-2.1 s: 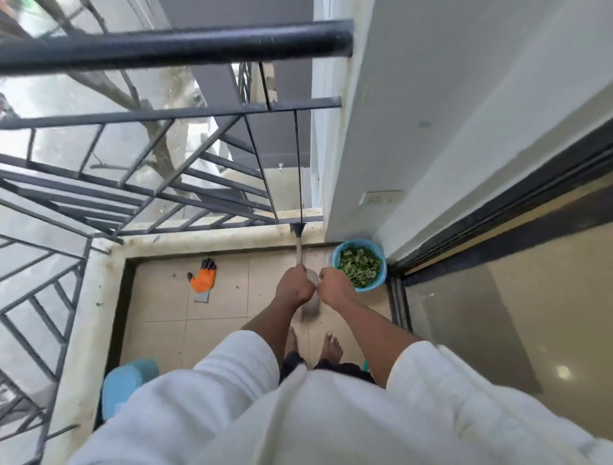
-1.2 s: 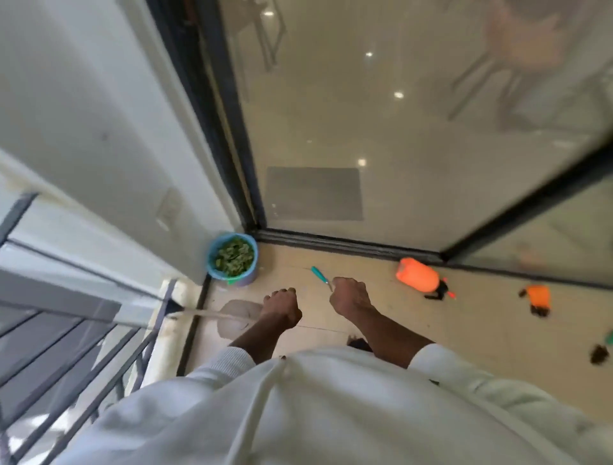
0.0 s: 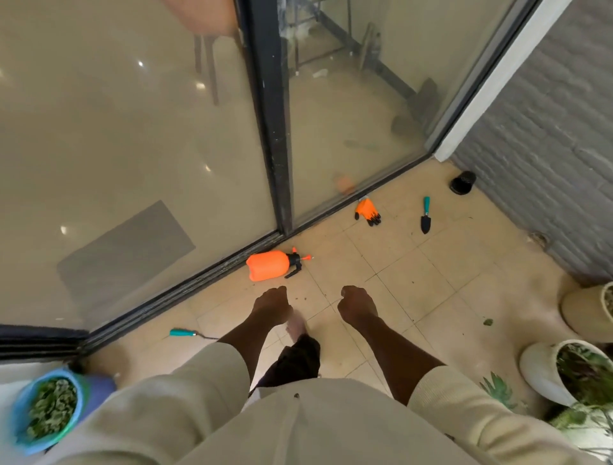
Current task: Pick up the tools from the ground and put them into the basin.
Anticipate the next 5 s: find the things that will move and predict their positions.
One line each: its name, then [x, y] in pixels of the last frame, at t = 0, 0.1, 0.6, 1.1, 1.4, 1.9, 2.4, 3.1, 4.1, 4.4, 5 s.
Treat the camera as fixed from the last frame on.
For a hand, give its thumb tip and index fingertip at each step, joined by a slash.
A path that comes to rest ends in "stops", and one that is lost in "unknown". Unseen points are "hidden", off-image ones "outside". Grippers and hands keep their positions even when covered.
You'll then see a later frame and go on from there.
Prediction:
orange pump sprayer: [273, 265] [273, 265] [273, 265] [273, 265] [277, 270] [304, 259] [282, 288] [239, 419] outside outside outside
left hand: [284, 307]/[282, 294] [288, 293]/[286, 282] [299, 264]/[295, 261] [305, 273]/[295, 269] [312, 276]/[304, 275] [307, 255]/[301, 261] [290, 283]/[289, 277] [152, 437]/[216, 412] outside outside outside
right hand: [348, 302]/[344, 294] [350, 289]/[346, 284] [338, 259]/[334, 257] [332, 262]/[328, 260] [330, 268]/[328, 267] [326, 235]/[323, 232] [295, 255]/[293, 257] [211, 363]/[208, 362] outside outside outside

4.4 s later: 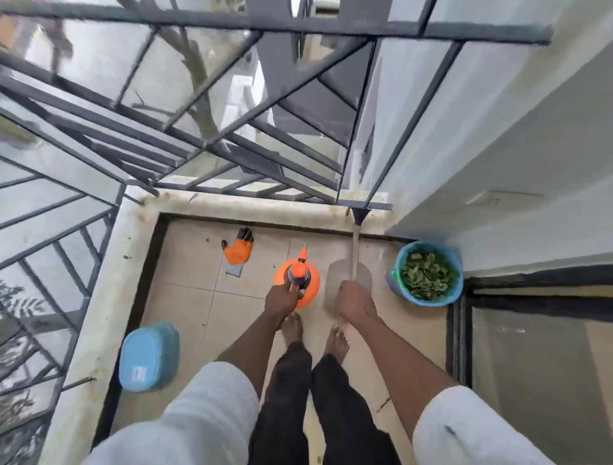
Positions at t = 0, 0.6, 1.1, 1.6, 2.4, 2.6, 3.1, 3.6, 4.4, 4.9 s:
orange pump sprayer: [297, 281] [308, 257] [310, 259] stops
left hand: [304, 295]/[301, 300] [310, 263]/[309, 264] [311, 268]/[308, 265] [307, 266]/[300, 262] [272, 334]/[269, 313] [238, 351]/[236, 329] [85, 416]/[85, 398] outside [129, 390]/[132, 395] [125, 387]/[143, 389]
right hand: [344, 298]/[339, 300] [339, 264]/[334, 266] [336, 267]/[330, 269] [330, 259]/[327, 264] [309, 317]/[303, 305] [287, 324]/[290, 318] [137, 369]/[150, 343] [61, 390]/[69, 381] [134, 333]/[142, 333] [122, 339]/[143, 325]

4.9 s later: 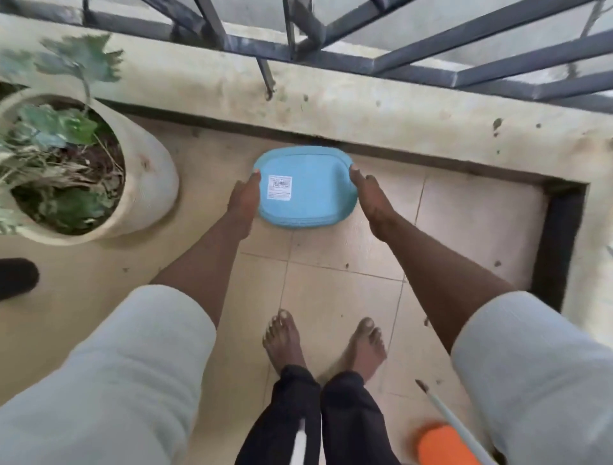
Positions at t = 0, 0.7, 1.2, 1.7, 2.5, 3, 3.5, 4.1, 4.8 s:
light blue plastic basin: [305, 186] [345, 221] [362, 193] [363, 179] stops
left hand: [259, 169]/[252, 185] [303, 203]/[298, 211] [341, 189]/[323, 184] [331, 206]/[295, 179] unknown
right hand: [352, 161]/[363, 176] [417, 204]/[401, 218] [413, 207]/[407, 205] [408, 218]/[416, 204] unknown

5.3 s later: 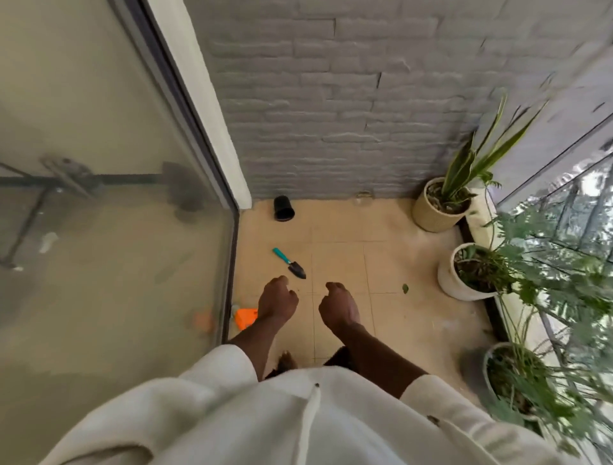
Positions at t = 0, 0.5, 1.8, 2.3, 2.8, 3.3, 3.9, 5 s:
teal-handled trowel: [289, 264] [289, 264] [291, 259] [317, 203] [358, 190] [406, 202] [423, 238] [400, 330]
left hand: [291, 290]/[286, 280] [297, 239]/[294, 233] [288, 258]/[288, 253] [314, 207]/[316, 203] [355, 187]/[361, 190] [421, 196]/[407, 203] [437, 237]/[421, 237] [412, 337]/[397, 331]
right hand: [330, 299]/[328, 284] [342, 238]/[341, 233] [319, 257]/[317, 256] [341, 212]/[342, 211] [386, 202]/[389, 204] [430, 232]/[424, 234] [403, 267]/[400, 263] [354, 370]/[360, 363]

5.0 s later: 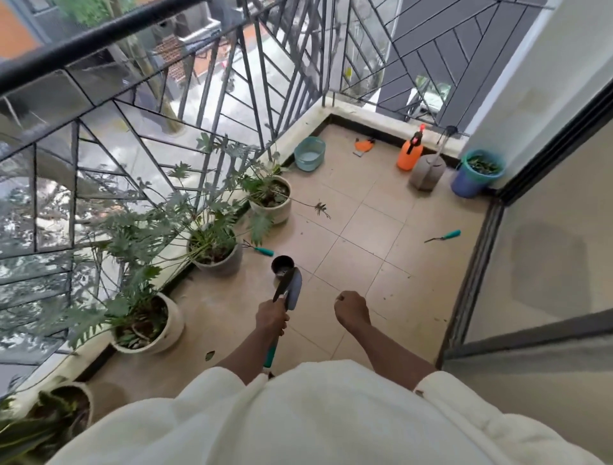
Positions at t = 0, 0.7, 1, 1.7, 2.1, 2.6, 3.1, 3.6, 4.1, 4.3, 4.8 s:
teal-handled trowel: [283, 311] [297, 233] [289, 218] [277, 208] [264, 251] [265, 259] [283, 240] [338, 228] [404, 224] [416, 223] [412, 236]
teal-handled three-prong hand rake: [259, 249] [259, 249] [259, 249] [259, 249] [259, 249] [260, 246] [294, 228] [346, 229] [411, 229] [421, 229] [417, 242]
left hand: [283, 298]/[287, 311] [296, 229]/[301, 232] [285, 211]/[291, 213] [274, 208]/[277, 206] [262, 250]/[264, 249] [264, 258]/[265, 256] [287, 237]/[288, 236] [343, 226]/[345, 228] [410, 225]/[411, 226] [420, 225]/[423, 225] [416, 238]/[418, 238]
right hand: [344, 306]/[335, 308] [347, 224]/[341, 228] [316, 204]/[314, 208] [287, 202]/[284, 202] [274, 246]/[274, 248] [269, 251]/[266, 253] [297, 237]/[299, 236] [347, 239]/[347, 238] [419, 227]/[418, 231] [443, 237]/[441, 238] [444, 244]/[445, 242]

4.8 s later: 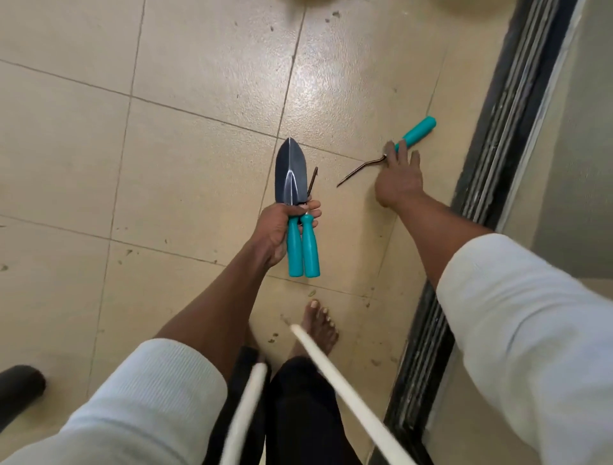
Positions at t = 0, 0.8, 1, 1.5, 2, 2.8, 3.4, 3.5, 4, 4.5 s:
teal-handled trowel: [292, 205] hidden hidden hidden hidden hidden hidden outside outside outside
teal-handled three-prong hand rake: [308, 223] hidden hidden hidden hidden hidden hidden outside outside outside
teal-handled thin weeder: [389, 154] hidden hidden hidden hidden hidden hidden outside outside outside
left hand: [306, 213]/[312, 203] outside/[139, 408] unknown

